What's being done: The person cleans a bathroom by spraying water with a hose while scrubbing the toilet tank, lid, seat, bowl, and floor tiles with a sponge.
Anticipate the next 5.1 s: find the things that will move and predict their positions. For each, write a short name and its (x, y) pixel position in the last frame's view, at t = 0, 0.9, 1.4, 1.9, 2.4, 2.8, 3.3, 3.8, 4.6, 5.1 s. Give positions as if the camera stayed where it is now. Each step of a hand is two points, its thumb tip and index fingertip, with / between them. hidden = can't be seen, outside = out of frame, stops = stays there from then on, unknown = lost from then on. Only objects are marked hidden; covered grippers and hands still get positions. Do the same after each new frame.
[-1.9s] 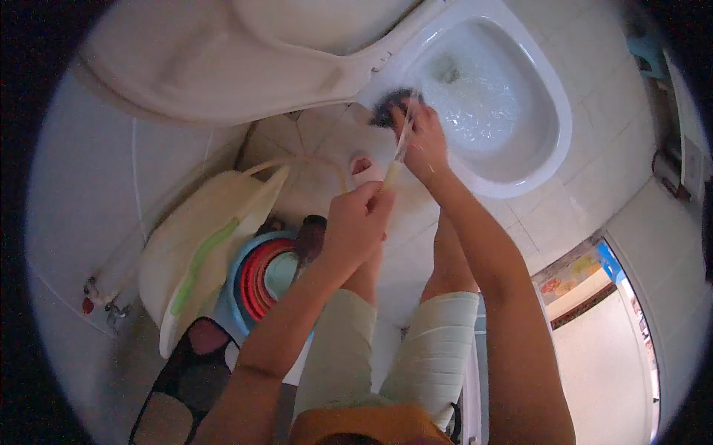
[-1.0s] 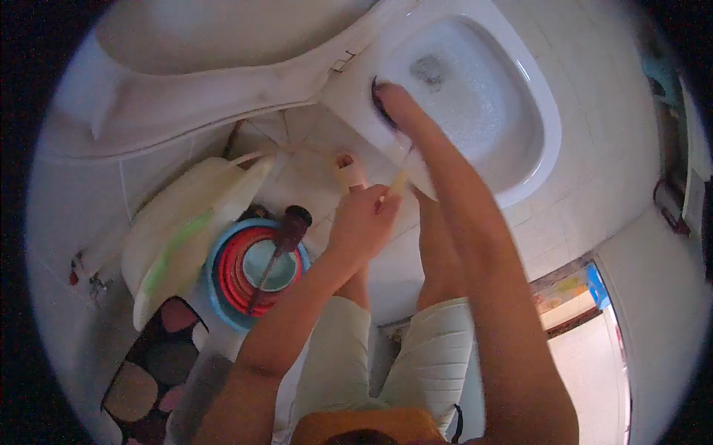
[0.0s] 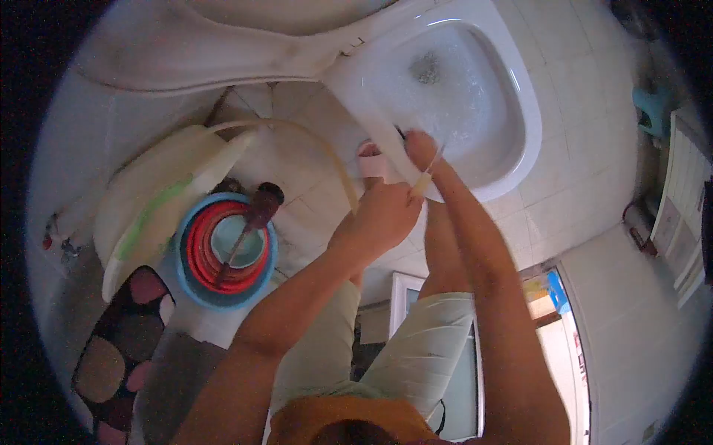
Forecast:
beige water hose: (321, 142) (315, 163) (316, 163) (382, 135) (427, 80) (454, 52) (509, 64) hidden hidden (584, 13)
dark steel wool scrubber: (402, 135) (435, 52) (435, 37) (411, 32) (450, 40) (548, 88) outside hidden outside (535, 32)
left hand: (418, 195)/(406, 201) (430, 144)/(427, 155) (422, 139)/(424, 147) (488, 128)/(482, 132) (559, 105)/(546, 111) (588, 108)/(574, 114) (635, 108)/(622, 107) unknown
right hand: (410, 143)/(412, 141) (431, 101)/(432, 94) (435, 77)/(431, 70) (408, 45)/(404, 35) (436, 41)/(428, 43) (560, 96)/(553, 86) outside unknown

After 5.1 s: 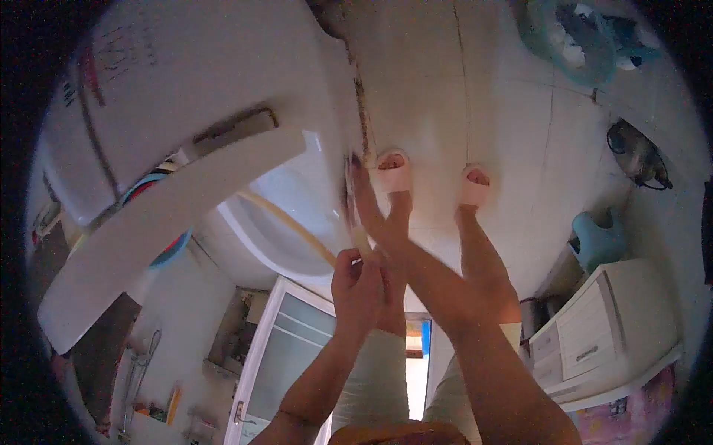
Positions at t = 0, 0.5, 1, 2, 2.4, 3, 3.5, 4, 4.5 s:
beige water hose: (293, 225) (186, 256) (293, 256) (264, 283) (268, 321) (264, 287) (242, 294) (189, 294) (150, 280)
dark steel wool scrubber: (351, 172) (244, 210) (331, 158) (343, 267) (345, 283) (315, 287) (295, 289) (185, 271) (59, 209)
left hand: (371, 241)/(369, 244) (245, 273)/(248, 274) (399, 250)/(393, 253) (364, 312)/(359, 314) (360, 337)/(356, 337) (307, 316)/(302, 315) (264, 312)/(262, 311) (208, 320)/(207, 317) (141, 311)/(145, 306)
right hand: (343, 145)/(348, 130) (224, 191)/(233, 173) (323, 127)/(326, 119) (352, 224)/(348, 220) (344, 247)/(336, 241) (323, 260)/(326, 249) (283, 277)/(282, 262) (174, 268)/(176, 261) (91, 201)/(84, 192)

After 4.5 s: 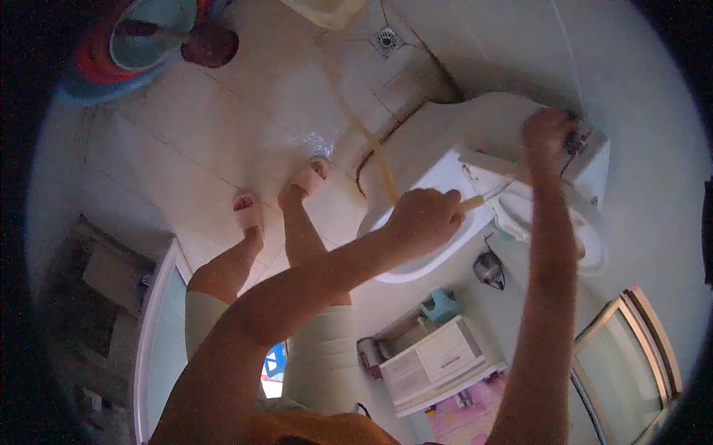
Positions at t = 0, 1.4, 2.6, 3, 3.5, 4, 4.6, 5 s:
beige water hose: (371, 142) (302, 116) (273, 145) (293, 176) (337, 249) (424, 314) (465, 250) (463, 222)
dark steel wool scrubber: (573, 136) (411, 136) (377, 211) (347, 195) (378, 242) (427, 290) (471, 262) (462, 221)
left hand: (458, 217)/(445, 209) (327, 188)/(322, 182) (307, 234)/(307, 230) (322, 268)/(319, 261) (365, 299)/(357, 293) (427, 332)/(424, 326) (467, 287)/(462, 285) (465, 253)/(461, 250)
right hand: (530, 124)/(538, 117) (398, 151)/(396, 136) (359, 223)/(363, 219) (347, 202)/(347, 183) (387, 242)/(390, 234) (437, 289)/(432, 283) (479, 260)/(475, 255) (462, 222)/(464, 217)

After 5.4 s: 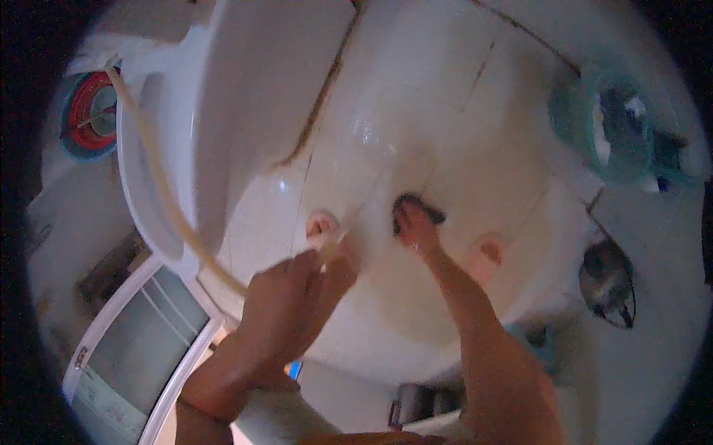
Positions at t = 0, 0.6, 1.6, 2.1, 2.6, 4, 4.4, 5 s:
beige water hose: (170, 206) (157, 187) (167, 130) (165, 136) (164, 155) (162, 172) (164, 171) (171, 209)
dark steel wool scrubber: (414, 210) (417, 119) (401, 17) outside outside (495, 69) (338, 62) (547, 209)
left hand: (322, 281)/(316, 265) (307, 216)/(302, 183) (301, 168)/(311, 131) (279, 181)/(282, 142) (266, 193)/(266, 155) (264, 228)/(275, 197) (260, 229)/(267, 195) (307, 238)/(319, 210)
right hand: (400, 220)/(396, 201) (410, 134)/(400, 113) (390, 43)/(390, 21) (361, 13)/outside (376, 12)/outside (490, 83)/(496, 61) (336, 79)/(335, 60) (536, 199)/(545, 178)

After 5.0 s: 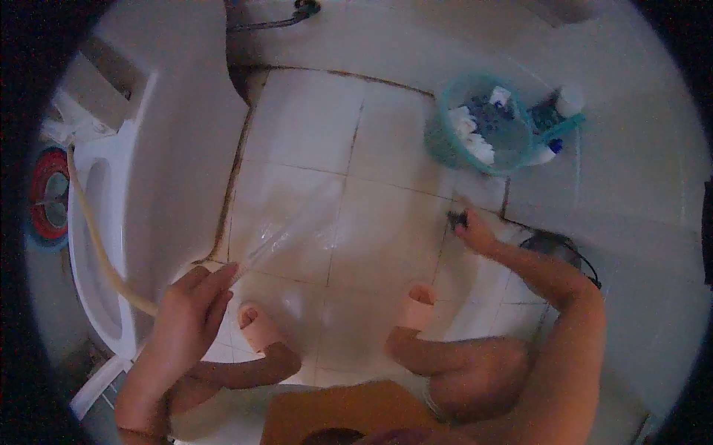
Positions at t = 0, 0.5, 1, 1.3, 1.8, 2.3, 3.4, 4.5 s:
beige water hose: (104, 261) (139, 267) (183, 235) (214, 188) (250, 170) (269, 184) (242, 186) (295, 173)
dark steel wool scrubber: (457, 219) (398, 174) (417, 168) (457, 156) (459, 160) (463, 153) (447, 246) (447, 246)
teal plastic waste basket: (479, 125) (358, 94) (293, 110) stops
teal toilet brush: (557, 130) (557, 130) (557, 130) (557, 130) (557, 130) (557, 130) (533, 146) (496, 130)
left hand: (222, 299)/(228, 270) (284, 295)/(295, 264) (313, 251)/(329, 229) (331, 206)/(352, 186) (345, 190)/(366, 172) (349, 202)/(368, 184) (337, 215)/(354, 200) (371, 181)/(386, 162)
right hand: (455, 226)/(458, 204) (382, 179)/(388, 144) (398, 183)/(398, 165) (430, 162)/(446, 146) (438, 165)/(457, 151) (436, 151)/(453, 137) (488, 167)/(491, 173) (436, 138)/(443, 132)

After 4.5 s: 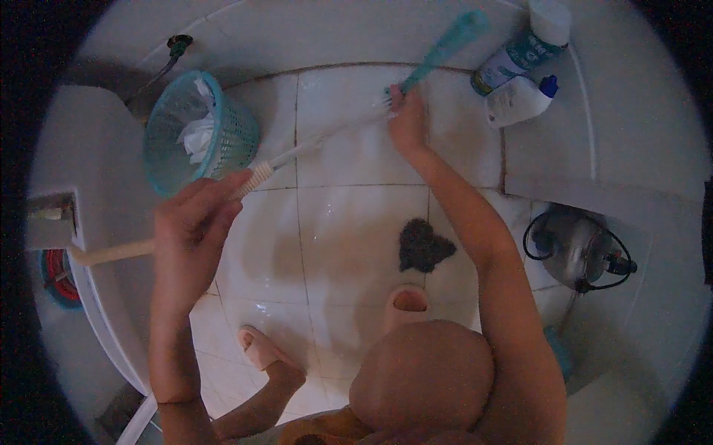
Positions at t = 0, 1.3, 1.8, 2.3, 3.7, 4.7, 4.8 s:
beige water hose: (117, 254) (127, 247) (117, 263) (105, 224) (207, 215) (245, 230) (241, 248)
dark steel wool scrubber: (423, 246) (423, 246) (469, 134) (461, 122) (295, 163) (385, 246) (349, 259)
teal toilet brush: (435, 58) (463, 53) (463, 53) (463, 53) (463, 53) hidden hidden
left hand: (234, 205)/(244, 173) (230, 206)/(241, 175) (219, 209)/(227, 179) (202, 214)/(215, 187) (271, 244)/(272, 212) (332, 247)/(345, 240) (310, 256)/(322, 250)
right hand: (389, 98)/(399, 88) (428, 191)/(441, 166) (455, 139)/(462, 121) (448, 134)/(462, 118) (295, 186)/(287, 174) (386, 235)/(398, 229) (349, 251)/(358, 241)

